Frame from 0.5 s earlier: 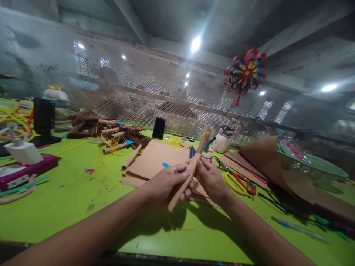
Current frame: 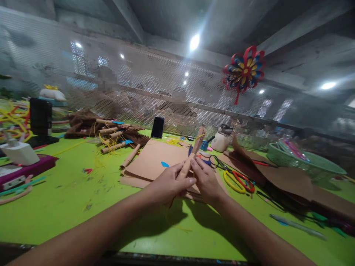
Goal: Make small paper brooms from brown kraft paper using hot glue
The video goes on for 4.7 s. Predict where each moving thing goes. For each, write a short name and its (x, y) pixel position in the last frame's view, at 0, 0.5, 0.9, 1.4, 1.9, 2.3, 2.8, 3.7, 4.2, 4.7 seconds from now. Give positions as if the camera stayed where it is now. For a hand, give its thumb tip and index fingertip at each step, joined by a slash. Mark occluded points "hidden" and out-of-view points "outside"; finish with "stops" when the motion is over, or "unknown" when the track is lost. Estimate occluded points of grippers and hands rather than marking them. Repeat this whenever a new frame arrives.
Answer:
rolled kraft paper broom with yellow string: (187, 167) (188, 165) (188, 168) (189, 169) (189, 169) (190, 172) (190, 173) (188, 177) (182, 167) (185, 167)
left hand: (198, 178)/(198, 168) (194, 172)/(193, 176) (195, 170)/(188, 181) (194, 170)/(192, 181) (193, 173)/(190, 181) (196, 180)/(194, 184) (196, 187)/(197, 186) (195, 186)/(194, 187) (188, 177)/(190, 172) (183, 182)/(192, 170)
right hand: (191, 161)/(185, 162) (191, 160)/(186, 164) (194, 159)/(190, 167) (192, 160)/(192, 170) (190, 163)/(190, 168) (195, 159)/(192, 169) (196, 159)/(195, 170) (191, 163)/(190, 169) (198, 158)/(195, 162) (190, 163)/(187, 171)

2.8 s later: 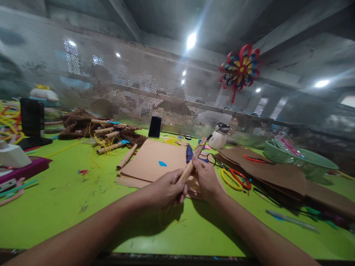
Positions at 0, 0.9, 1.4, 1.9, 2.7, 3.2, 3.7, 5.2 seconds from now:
rolled kraft paper broom with yellow string: (187, 172) (185, 176) (179, 166) (181, 166) (179, 174) (161, 155) (159, 146) (167, 145)
left hand: (193, 186)/(194, 185) (191, 184)/(191, 186) (185, 176)/(187, 171) (179, 181)/(189, 169) (183, 176)/(187, 178) (165, 154)/(167, 154) (166, 152)/(167, 152) (175, 159)/(174, 160)
right hand: (193, 158)/(192, 169) (187, 162)/(186, 168) (194, 157)/(192, 161) (186, 162)/(184, 170) (179, 161)/(183, 169) (169, 172)/(172, 184) (168, 171)/(170, 180) (177, 173)/(179, 181)

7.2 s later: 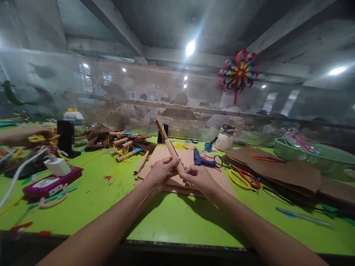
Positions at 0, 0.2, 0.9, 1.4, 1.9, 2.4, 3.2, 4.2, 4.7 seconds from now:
rolled kraft paper broom with yellow string: (172, 151) (170, 150) (165, 150) (166, 148) (165, 150) (166, 150) (171, 154) (171, 163) (176, 164)
blue hot glue gun: (202, 160) (202, 160) (202, 160) (202, 160) (202, 160) (202, 160) (202, 160) (207, 151) (201, 161)
left hand: (181, 160)/(182, 162) (179, 159)/(180, 161) (175, 157)/(177, 158) (177, 157)/(179, 157) (175, 157)/(178, 157) (175, 157)/(177, 157) (175, 160)/(179, 162) (174, 164)/(178, 168) (180, 166)/(183, 169)
right hand: (179, 175)/(183, 179) (185, 168)/(187, 172) (189, 175)/(182, 170) (188, 170)/(186, 176) (185, 170)/(185, 172) (184, 172)/(181, 174) (178, 184)/(176, 183) (206, 158)/(206, 159) (204, 165)/(204, 175)

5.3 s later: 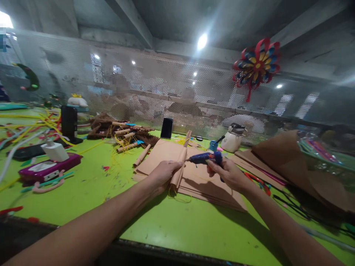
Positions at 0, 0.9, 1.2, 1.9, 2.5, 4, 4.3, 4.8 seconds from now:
blue hot glue gun: (207, 158) (207, 158) (204, 163) (205, 162) (203, 165) (203, 167) (203, 166) (201, 170)
right hand: (209, 162)/(210, 173) (208, 162)/(212, 172) (206, 167)/(213, 177) (206, 167)/(213, 179) (205, 168)/(213, 180) (205, 171)/(211, 179) (204, 170)/(211, 179) (203, 174)/(209, 183)

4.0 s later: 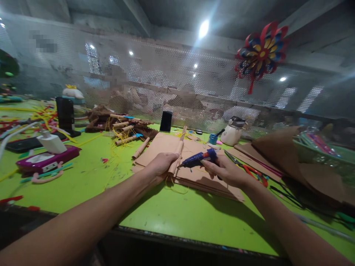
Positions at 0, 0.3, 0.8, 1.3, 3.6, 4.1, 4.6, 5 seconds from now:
blue hot glue gun: (200, 159) (201, 157) (198, 162) (198, 164) (204, 152) (206, 149) (204, 155) (215, 150)
right hand: (202, 163)/(209, 171) (202, 161)/(208, 170) (200, 165)/(207, 175) (202, 167)/(208, 177) (205, 156)/(207, 164) (207, 153)/(209, 159) (205, 158)/(211, 169) (213, 153)/(214, 150)

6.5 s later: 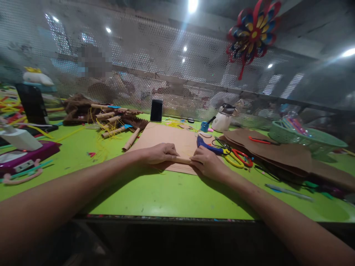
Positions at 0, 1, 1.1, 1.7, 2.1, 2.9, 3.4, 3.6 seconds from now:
rolled kraft paper broom with yellow string: (182, 160) (180, 162) (180, 162) (177, 163) stops
left hand: (179, 159)/(178, 164) (171, 160)/(176, 160) (169, 160)/(173, 159) (166, 162)/(168, 163) (166, 163)/(169, 162) (165, 161)/(168, 162) (169, 162)/(171, 162) (170, 162)/(171, 162)
right hand: (191, 162)/(192, 165) (192, 167)/(192, 168) (192, 166)/(193, 169) (189, 165)/(193, 171) (188, 164)/(190, 168) (185, 164)/(187, 164) (184, 164)/(182, 160) (185, 164)/(184, 163)

